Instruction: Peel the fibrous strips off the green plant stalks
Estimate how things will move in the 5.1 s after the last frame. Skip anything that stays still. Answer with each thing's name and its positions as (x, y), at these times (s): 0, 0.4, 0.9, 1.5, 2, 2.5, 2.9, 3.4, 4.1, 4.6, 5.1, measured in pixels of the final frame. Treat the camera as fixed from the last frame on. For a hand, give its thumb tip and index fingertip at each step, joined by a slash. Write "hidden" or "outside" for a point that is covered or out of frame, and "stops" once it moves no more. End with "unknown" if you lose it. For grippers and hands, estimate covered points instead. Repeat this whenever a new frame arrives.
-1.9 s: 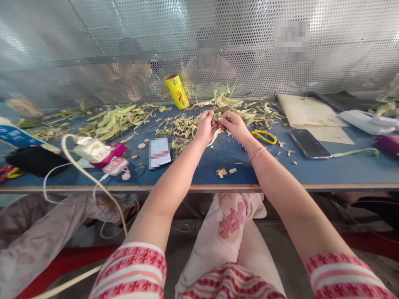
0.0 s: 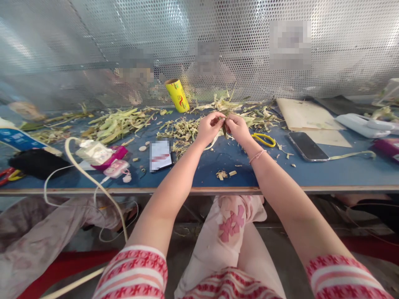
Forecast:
left hand: (226, 118)/(225, 119) (225, 122)/(225, 121) (225, 119)/(225, 118) (225, 118)/(224, 120) (224, 116)/(223, 118) (228, 119)/(223, 112) (229, 118)/(222, 118) (228, 116)/(222, 126) (228, 118)/(221, 127) (222, 113)/(219, 121) (224, 115)/(218, 124)
right hand: (227, 122)/(229, 128) (228, 123)/(230, 130) (224, 115)/(229, 126) (224, 112)/(230, 124) (227, 110)/(233, 124) unknown

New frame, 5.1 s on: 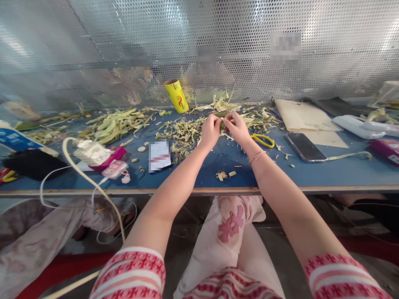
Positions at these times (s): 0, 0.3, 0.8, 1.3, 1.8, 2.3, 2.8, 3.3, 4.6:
left hand: (223, 116)/(218, 124) (222, 114)/(218, 123) (226, 116)/(222, 125) (229, 117)/(224, 125) (229, 117)/(224, 124) (227, 116)/(221, 127) (226, 113)/(220, 126) (224, 116)/(217, 126) (214, 111)/(215, 120)
right hand: (220, 118)/(226, 121) (220, 121)/(223, 120) (224, 123)/(227, 122) (227, 127)/(228, 122) (224, 121)/(229, 118) (222, 121)/(219, 116) (225, 124)/(219, 117) (221, 118)/(221, 115) (216, 121)/(222, 113)

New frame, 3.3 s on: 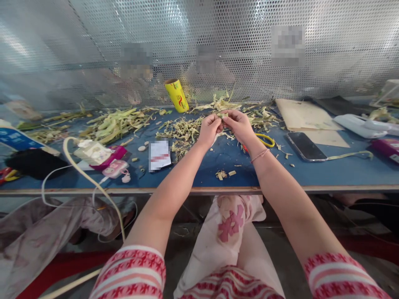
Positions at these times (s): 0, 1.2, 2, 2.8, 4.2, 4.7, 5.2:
left hand: (223, 115)/(217, 125) (214, 111)/(214, 119) (224, 113)/(222, 121) (230, 112)/(223, 122) (218, 108)/(219, 116) (223, 112)/(218, 120) (232, 125)/(220, 121)
right hand: (221, 117)/(221, 115) (216, 121)/(222, 112) (220, 115)/(226, 128) (226, 116)/(231, 123) (225, 114)/(232, 124) (224, 112)/(228, 124) (226, 111)/(232, 123)

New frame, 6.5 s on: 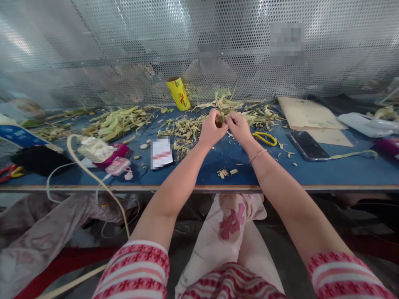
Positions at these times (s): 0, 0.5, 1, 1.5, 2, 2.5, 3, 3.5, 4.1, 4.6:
green plant stalk: (223, 118) (223, 116) (224, 116) (222, 117) (227, 119) (231, 120) (231, 120) (228, 119) (223, 119) (227, 115)
left hand: (224, 124)/(221, 120) (225, 121)/(222, 118) (227, 122)/(225, 116) (224, 123)/(222, 119) (231, 123)/(227, 118) (233, 115)/(229, 126) (235, 123)/(228, 133) (229, 115)/(223, 127) (219, 110)/(216, 125) (231, 117)/(228, 111)
right hand: (225, 117)/(229, 125) (226, 115)/(231, 124) (226, 113)/(231, 123) (225, 118)/(229, 125) (228, 111)/(234, 122) (230, 108)/(237, 119) (231, 106)/(237, 118) (227, 107)/(233, 123) (220, 114)/(226, 122) (226, 108)/(235, 118)

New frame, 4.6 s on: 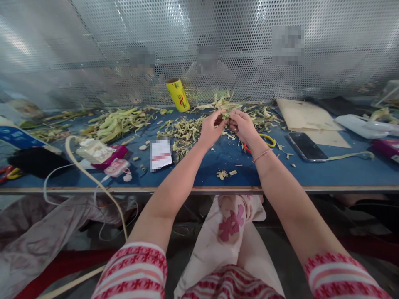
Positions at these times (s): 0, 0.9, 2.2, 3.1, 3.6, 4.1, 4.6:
green plant stalk: (226, 116) (223, 118) (221, 121) stops
left hand: (231, 119)/(228, 112) (225, 119)/(223, 115) (219, 109)/(222, 114) (225, 113)/(219, 120) (221, 109)/(219, 117) (217, 108)/(212, 118) (218, 108)/(215, 115)
right hand: (225, 109)/(234, 119) (221, 113)/(230, 122) (224, 122)/(225, 128) (224, 125)/(227, 130) (224, 123)/(227, 129) (216, 117)/(221, 130) (218, 115)/(224, 129)

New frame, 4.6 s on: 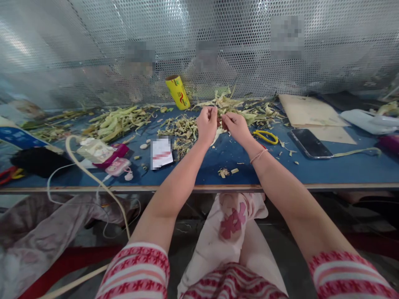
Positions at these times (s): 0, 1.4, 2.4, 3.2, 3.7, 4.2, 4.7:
left hand: (218, 104)/(216, 112) (218, 104)/(217, 115) (219, 101)/(214, 114) (214, 102)/(213, 114) (221, 106)/(218, 116) (231, 120)/(228, 113) (229, 119)/(227, 114)
right hand: (219, 112)/(225, 126) (217, 114)/(222, 128) (219, 117)/(224, 129) (218, 118)/(223, 129) (221, 118)/(226, 126) (225, 109)/(231, 121) (225, 109)/(233, 120)

